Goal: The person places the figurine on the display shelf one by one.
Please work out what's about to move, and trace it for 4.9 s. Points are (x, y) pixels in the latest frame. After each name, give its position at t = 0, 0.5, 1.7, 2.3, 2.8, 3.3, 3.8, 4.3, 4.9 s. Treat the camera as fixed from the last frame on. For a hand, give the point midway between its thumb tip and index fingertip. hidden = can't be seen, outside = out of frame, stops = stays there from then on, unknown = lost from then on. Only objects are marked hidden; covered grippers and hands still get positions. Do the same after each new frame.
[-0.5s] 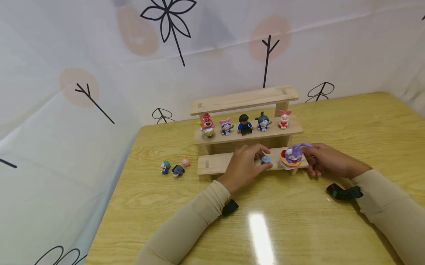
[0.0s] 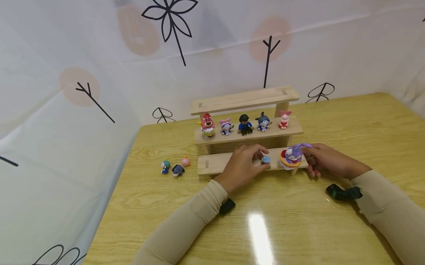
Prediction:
pink duck figurine: (186, 162) (186, 162) hidden hidden (185, 160) (186, 160) (185, 152) (181, 141) (193, 138)
left hand: (276, 160) (260, 163) (198, 152) (193, 155) (194, 159) (195, 159) (193, 150) (189, 138) (200, 136)

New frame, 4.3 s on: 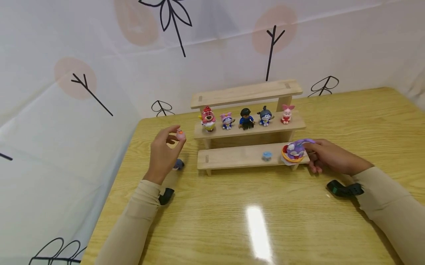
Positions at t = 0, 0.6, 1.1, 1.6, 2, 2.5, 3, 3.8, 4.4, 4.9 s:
pink duck figurine: (181, 135) (193, 133) (229, 139) (249, 147) (251, 153) (254, 155) stops
left hand: (188, 133) (201, 131) (238, 138) (258, 146) (262, 151) (264, 154) (265, 154) (256, 155) (237, 155) (225, 152)

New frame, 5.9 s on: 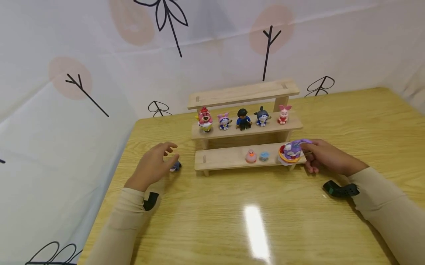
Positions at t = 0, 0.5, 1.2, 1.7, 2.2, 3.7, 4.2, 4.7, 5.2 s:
dark blue shark figurine: (176, 166) (175, 165) (175, 162) (180, 159) (192, 159) (234, 155) stops
left hand: (184, 152) (182, 165) (184, 164) (189, 161) (199, 161) (244, 157) (247, 157) (247, 156) (229, 154)

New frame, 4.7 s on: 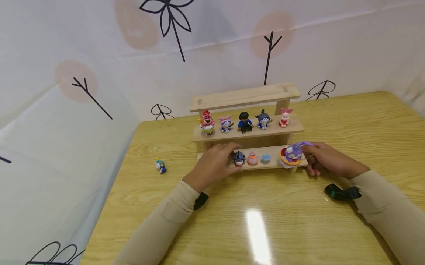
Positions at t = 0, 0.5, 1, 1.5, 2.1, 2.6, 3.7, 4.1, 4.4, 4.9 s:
green-hooded blue cat figurine: (161, 167) (161, 167) (161, 167) (162, 166) (163, 164) (164, 163) (173, 163) (178, 161) (183, 159) (192, 155)
left hand: (248, 158) (231, 156) (207, 153) (182, 153) (170, 161) (171, 163) (181, 164) (187, 162) (192, 159) (200, 156)

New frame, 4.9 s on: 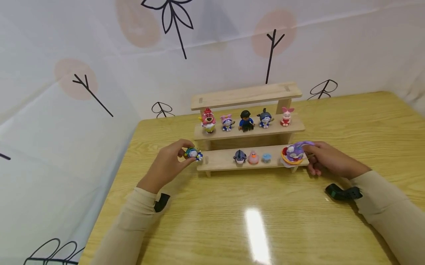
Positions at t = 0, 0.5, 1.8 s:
green-hooded blue cat figurine: (193, 154) (213, 153) (217, 158)
left hand: (200, 154) (219, 153) (226, 157)

